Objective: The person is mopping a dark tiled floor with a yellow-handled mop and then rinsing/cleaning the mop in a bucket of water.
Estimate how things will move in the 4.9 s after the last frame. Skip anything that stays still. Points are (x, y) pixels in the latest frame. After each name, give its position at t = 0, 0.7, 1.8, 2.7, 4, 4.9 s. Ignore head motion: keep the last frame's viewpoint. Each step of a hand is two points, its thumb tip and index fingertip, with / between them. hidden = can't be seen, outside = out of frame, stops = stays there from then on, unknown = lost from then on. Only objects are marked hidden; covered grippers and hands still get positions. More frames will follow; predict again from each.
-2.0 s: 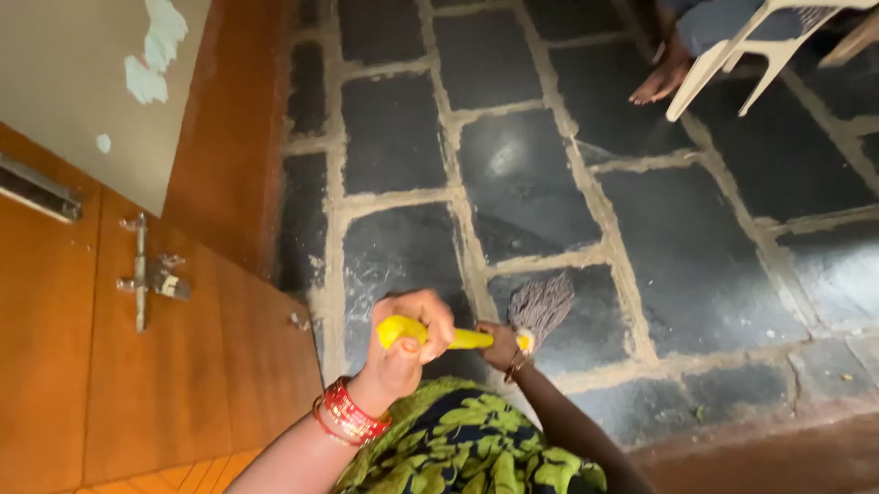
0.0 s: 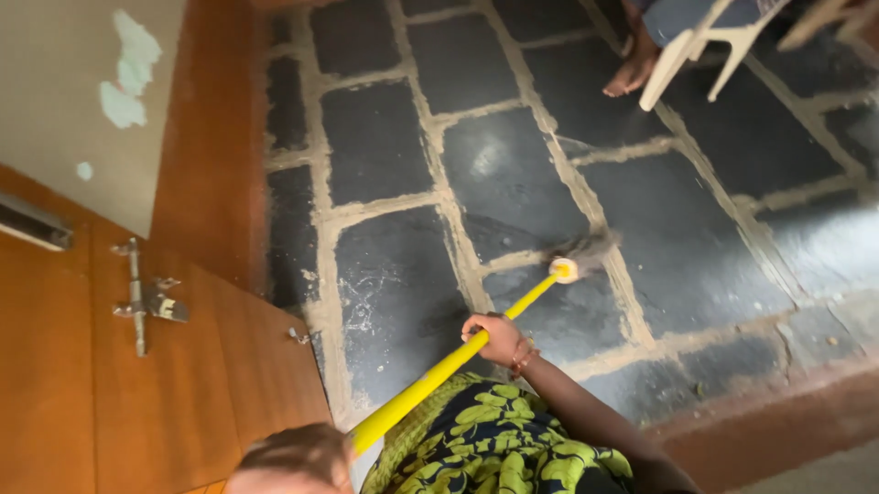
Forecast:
yellow-handled string mop: (474, 344) (476, 370) (471, 386) (342, 322) (436, 376) (454, 353)
left hand: outside outside (359, 464)/(367, 448) (290, 440)/(255, 447) (317, 439)/(302, 440) (340, 347)/(332, 355)
right hand: (464, 339)/(466, 332) (477, 372)/(472, 366) (492, 392)/(482, 382) (361, 322)/(360, 316) (446, 380)/(464, 381) (466, 365)/(472, 369)

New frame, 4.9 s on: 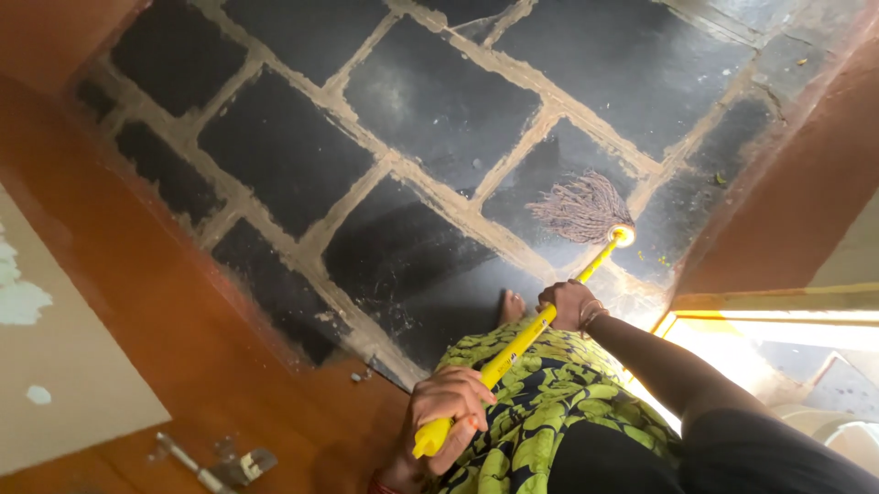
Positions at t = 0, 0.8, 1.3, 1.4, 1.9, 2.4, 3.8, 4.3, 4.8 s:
yellow-handled string mop: (544, 318) (496, 175) (470, 120) (461, 105) (442, 102) outside outside outside outside
left hand: (476, 415)/(471, 425) (371, 113)/(377, 150) (372, 39)/(378, 61) (364, 29)/(370, 46) (327, 10)/(338, 21) outside unknown
right hand: (540, 310)/(547, 310) (503, 214)/(508, 212) (496, 168)/(497, 160) (492, 154)/(496, 146) (486, 176)/(495, 169) (453, 79)/(458, 73) outside outside outside

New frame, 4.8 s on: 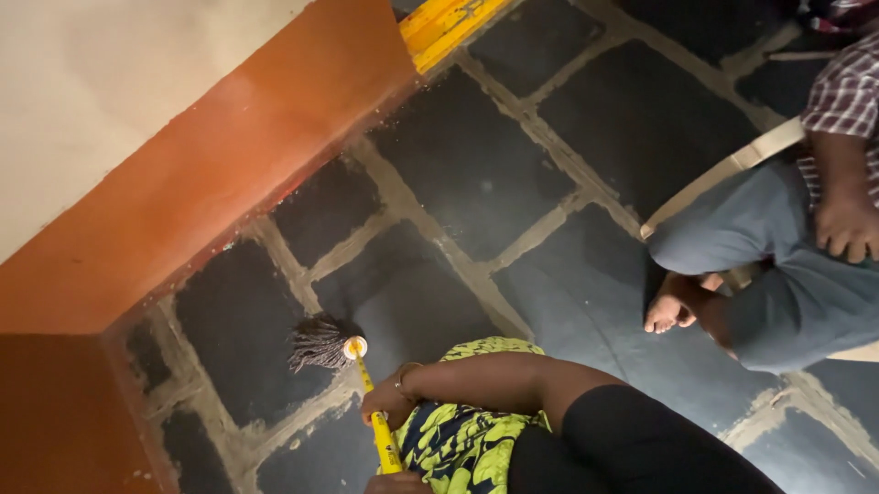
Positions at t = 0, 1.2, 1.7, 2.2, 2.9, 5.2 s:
yellow-handled string mop: (378, 416) (308, 368) (311, 379) (328, 271) (430, 146) (418, 118)
left hand: (416, 491)/outside (339, 422)/(324, 428) (354, 443)/(355, 443) unknown
right hand: (389, 435)/(374, 428) (342, 378)/(322, 381) (305, 381)/(306, 381) (324, 278)/(329, 270) (453, 175)/(459, 170) (420, 152)/(422, 154)

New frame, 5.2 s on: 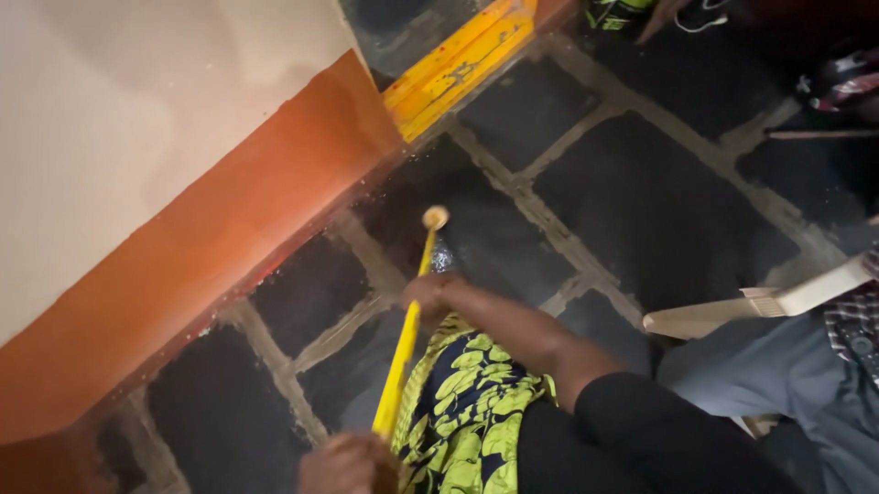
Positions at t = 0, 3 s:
yellow-handled string mop: (413, 313) (570, 248)
left hand: (403, 466)/(394, 470) (477, 338)/(486, 325)
right hand: (415, 317)/(417, 316) (547, 256)/(546, 245)

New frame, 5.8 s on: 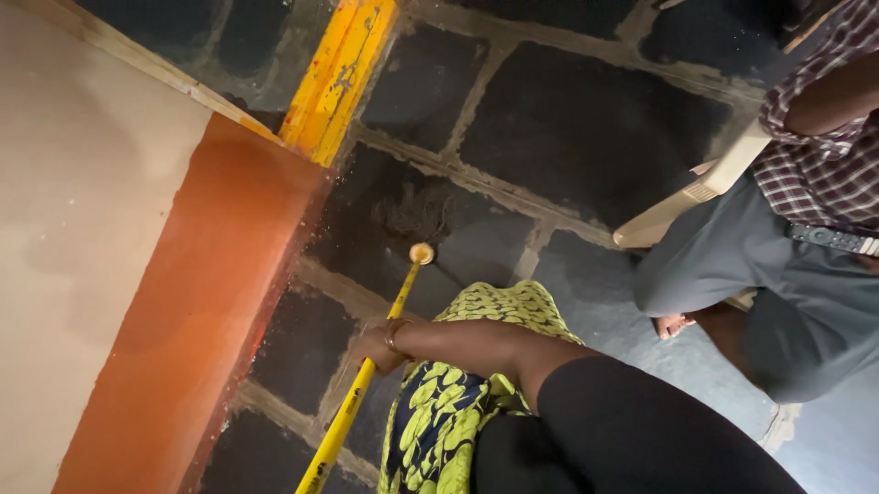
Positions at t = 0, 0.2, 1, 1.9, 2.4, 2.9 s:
yellow-handled string mop: (368, 368) (385, 341) (517, 272) (345, 385) outside (379, 447)
right hand: (381, 367)/(375, 370) (396, 342)/(389, 341) (510, 272)/(512, 264) (323, 369)/(333, 364) outside/(340, 492) (384, 445)/(393, 437)

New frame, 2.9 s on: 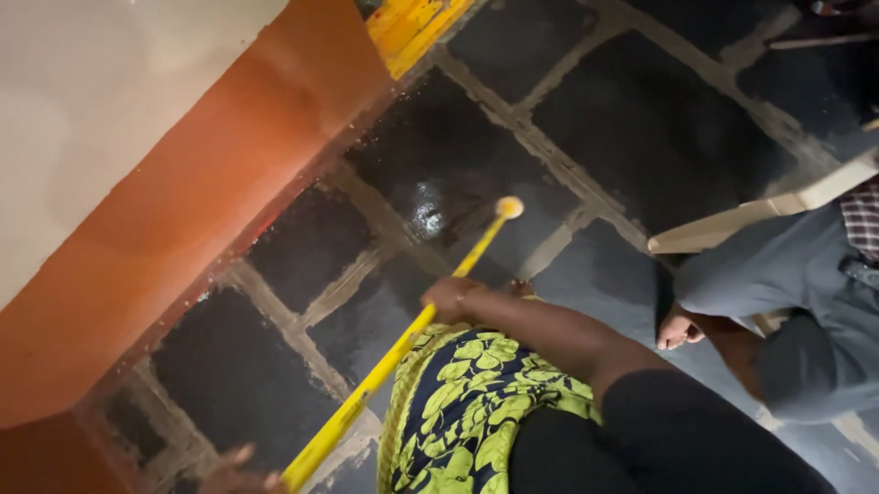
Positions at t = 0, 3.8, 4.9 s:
yellow-handled string mop: (426, 316) (566, 446) outside
left hand: (238, 477)/(252, 462) outside outside
right hand: (426, 319)/(432, 317) (532, 437)/(517, 385) outside

